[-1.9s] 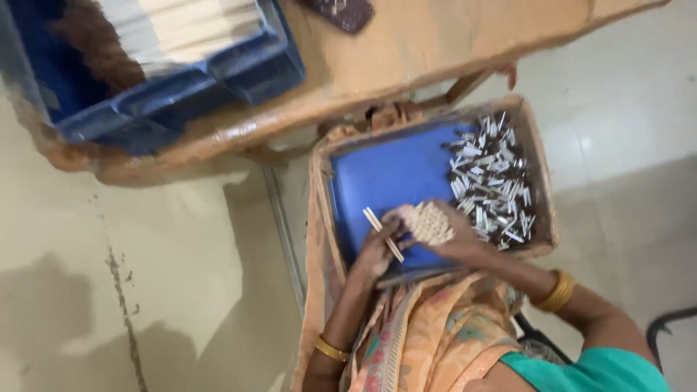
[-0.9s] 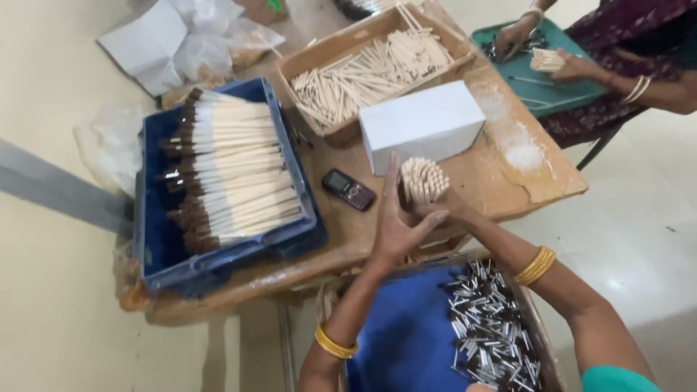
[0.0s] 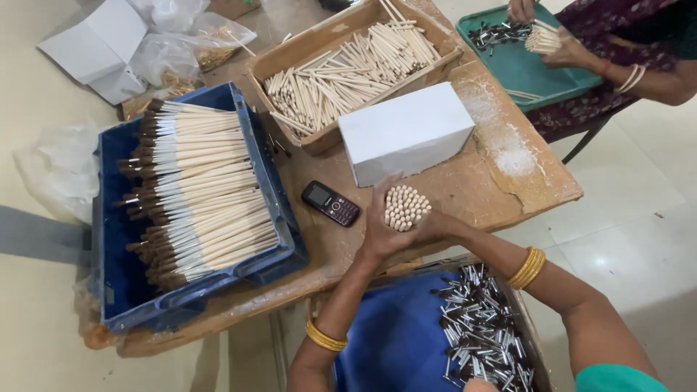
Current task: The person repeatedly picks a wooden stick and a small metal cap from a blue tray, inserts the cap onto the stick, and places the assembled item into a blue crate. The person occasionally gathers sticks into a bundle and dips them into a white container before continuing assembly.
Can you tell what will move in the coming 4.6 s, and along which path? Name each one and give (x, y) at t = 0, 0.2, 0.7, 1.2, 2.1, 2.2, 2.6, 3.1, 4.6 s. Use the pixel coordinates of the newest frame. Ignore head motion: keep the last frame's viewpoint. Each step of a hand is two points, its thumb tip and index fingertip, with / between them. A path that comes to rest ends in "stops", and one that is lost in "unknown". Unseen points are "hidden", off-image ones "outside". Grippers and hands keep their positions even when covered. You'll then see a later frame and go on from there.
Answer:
bundle of wooden sticks: (405, 208) (375, 207) (424, 265) (431, 185) (438, 186) (449, 176) (445, 128) (407, 147) (418, 146)
white cardboard box: (406, 133) (406, 133) (406, 133) (406, 133) (392, 127) (381, 110) (316, 98) (339, 100) (349, 105)
left hand: (426, 220)/(398, 177) (401, 204)/(369, 171) (435, 275)/(443, 245) (384, 165)/(334, 126) (375, 176)/(344, 138) (357, 162)/(328, 136) (297, 150)/(320, 139) (321, 154)/(346, 143) (328, 149)/(352, 141)
right hand: (398, 241)/(381, 216) (386, 247)/(382, 196) (423, 351)/(415, 341) (408, 194)/(414, 181) (419, 187)/(424, 178) (424, 180)/(429, 173) (428, 118)/(435, 112) (388, 152)/(395, 144) (406, 140)/(413, 131)

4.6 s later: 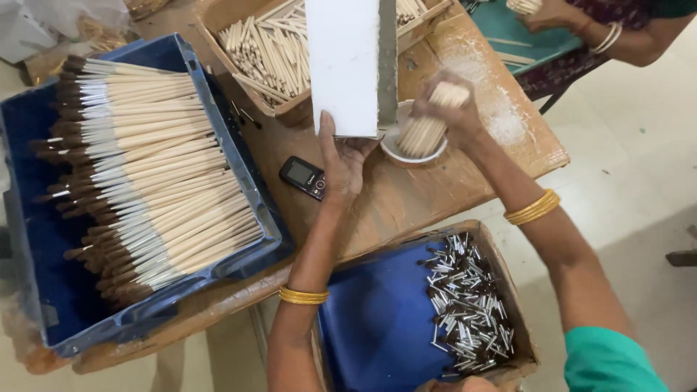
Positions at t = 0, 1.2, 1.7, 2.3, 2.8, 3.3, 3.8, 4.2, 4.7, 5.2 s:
bundle of wooden sticks: (432, 119) (517, 86) (567, 118) (506, 283) (377, 331) (407, 372) (390, 348) (377, 343) (359, 365) (350, 350)
smaller bunch of wooden sticks: hidden hidden hidden hidden hidden hidden (421, 346) (415, 337) (368, 209) (352, 203)
white cardboard box: (351, 63) (411, 129) (396, 139) stops
left hand: (321, 119)/(348, 106) (402, 189)/(372, 142) (406, 182)/(371, 145) (456, 316)/(490, 316) (380, 333)/(389, 324) (418, 382)/(414, 358) (405, 357)/(402, 341) (398, 351)/(394, 334) (375, 368)/(372, 354) (368, 361)/(365, 353)
right hand: (419, 110)/(427, 100) (507, 66)/(522, 63) (564, 92)/(584, 90) (505, 287)/(503, 269) outside (421, 376)/(418, 345) (405, 350)/(398, 343) (402, 339)/(395, 333) (366, 231)/(368, 187) (359, 212)/(355, 184)

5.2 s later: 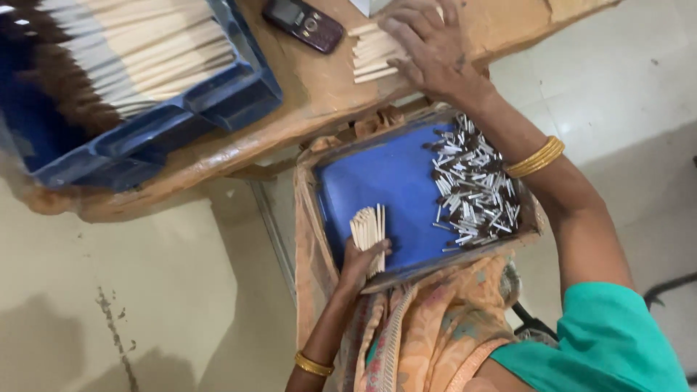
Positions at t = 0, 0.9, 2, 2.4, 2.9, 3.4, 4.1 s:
bundle of wooden sticks: (369, 234) (375, 216) (381, 229) (387, 243) (370, 230) (367, 227) (382, 228)
smaller bunch of wooden sticks: (381, 50) (409, 49) stops
thin brush with metal cap: hidden hidden (412, 225) (336, 214) stops
left hand: (387, 243)/(384, 237) (393, 218)/(387, 210) (402, 233)/(402, 231) (390, 250)/(386, 236) (391, 235)/(386, 227) (387, 231)/(381, 225) (400, 230)/(402, 223)
right hand: (388, 64)/(385, 25) (453, 145)/(447, 137) (432, 194)/(430, 195) (445, 180)/(439, 169) (455, 163)/(451, 152) (445, 169)/(441, 149) (433, 184)/(430, 187)

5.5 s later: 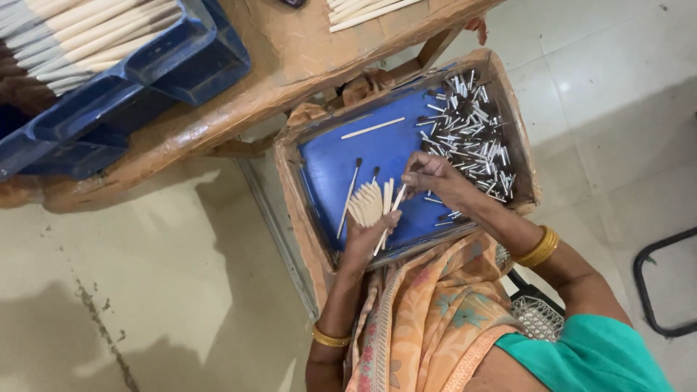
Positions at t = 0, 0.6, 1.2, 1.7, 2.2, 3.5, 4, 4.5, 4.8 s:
bundle of wooden sticks: (367, 207) (351, 216) (373, 215) (349, 220) (367, 214) (356, 219) (377, 230) (356, 220) (354, 220)
thin brush with metal cap: (391, 216) (321, 202) stops
thin brush with metal cap: hidden hidden (393, 197) (390, 216) (390, 216) (390, 216) hidden hidden hidden
thin brush with metal cap: hidden hidden hidden hidden (384, 217) (399, 215) stops
thin brush with metal cap: hidden hidden hidden hidden hidden (351, 231) (378, 213) (354, 200) (354, 200)
left hand: (395, 213)/(389, 206) (374, 215)/(369, 209) (385, 216)/(380, 207) (370, 223)/(363, 215) (386, 215)/(388, 207) (375, 217)/(375, 209) (379, 233)/(375, 220) (372, 222)/(366, 213) (376, 222)/(370, 210)
right hand: (407, 176)/(407, 178) (417, 136)/(418, 130) (401, 173)/(401, 176) (436, 119)/(429, 105) (410, 169)/(409, 169) (402, 171)/(399, 174) (397, 182)/(399, 181) (425, 139)/(422, 131) (427, 127)/(431, 121)

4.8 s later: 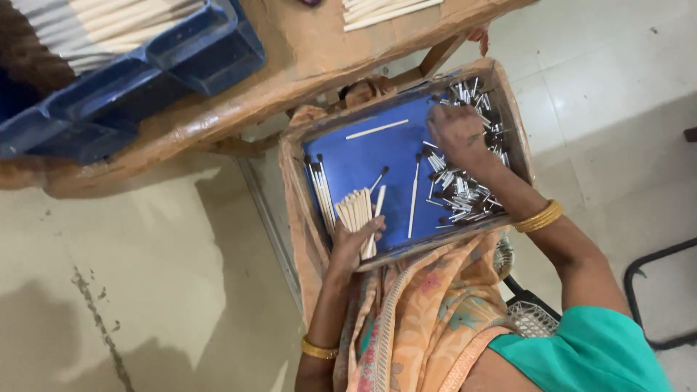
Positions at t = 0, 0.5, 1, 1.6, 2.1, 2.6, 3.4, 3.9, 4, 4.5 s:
bundle of wooden sticks: (357, 218) (367, 216) (360, 222) (369, 214) (381, 223) (364, 219) (361, 212) (355, 222) (352, 220) (369, 217)
thin brush with metal cap: hidden (386, 208) (381, 192) (381, 192) (381, 192) (381, 192) hidden hidden hidden hidden
left hand: (379, 220)/(373, 208) (386, 213)/(388, 207) (378, 226)/(368, 217) (388, 208)/(390, 203) (383, 222)/(379, 211) (375, 227)/(367, 215) (386, 213)/(384, 209) (370, 223)/(363, 215) (367, 221)/(365, 214) (375, 225)/(375, 208)
right hand: (430, 127)/(435, 122) (414, 170)/(411, 173) (416, 159)/(420, 150) (420, 161)/(416, 165) (406, 197)/(407, 190) (426, 141)/(425, 118) (400, 179)/(401, 180) (419, 207)/(413, 200) (420, 204)/(416, 196) (415, 191)/(418, 186)

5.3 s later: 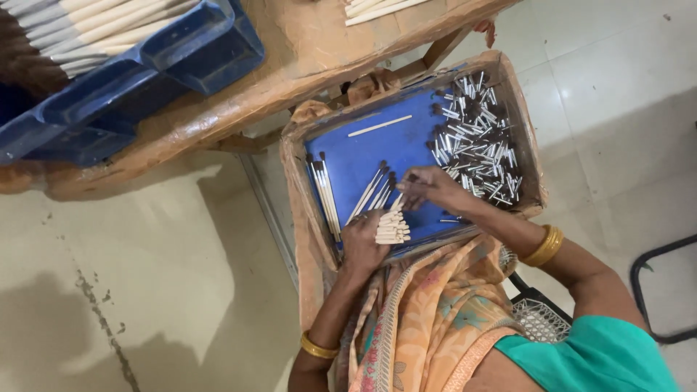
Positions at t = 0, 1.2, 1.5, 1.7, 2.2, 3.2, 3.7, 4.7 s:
bundle of wooden sticks: (391, 228) (349, 211) (347, 212) (361, 213) (381, 220) (372, 208) (351, 220) (388, 209)
left hand: (389, 229)/(386, 211) (363, 204)/(357, 193) (364, 205)/(361, 196) (375, 206)/(377, 199) (385, 218)/(383, 206) (394, 207)/(393, 199) (367, 221)/(367, 215) (396, 208)/(394, 198)
right hand: (401, 183)/(402, 189) (453, 120)/(448, 109) (433, 127)/(436, 117) (408, 159)/(408, 158) (403, 173)/(403, 174) (407, 173)/(407, 176) (446, 114)/(442, 96) (405, 172)/(406, 175)

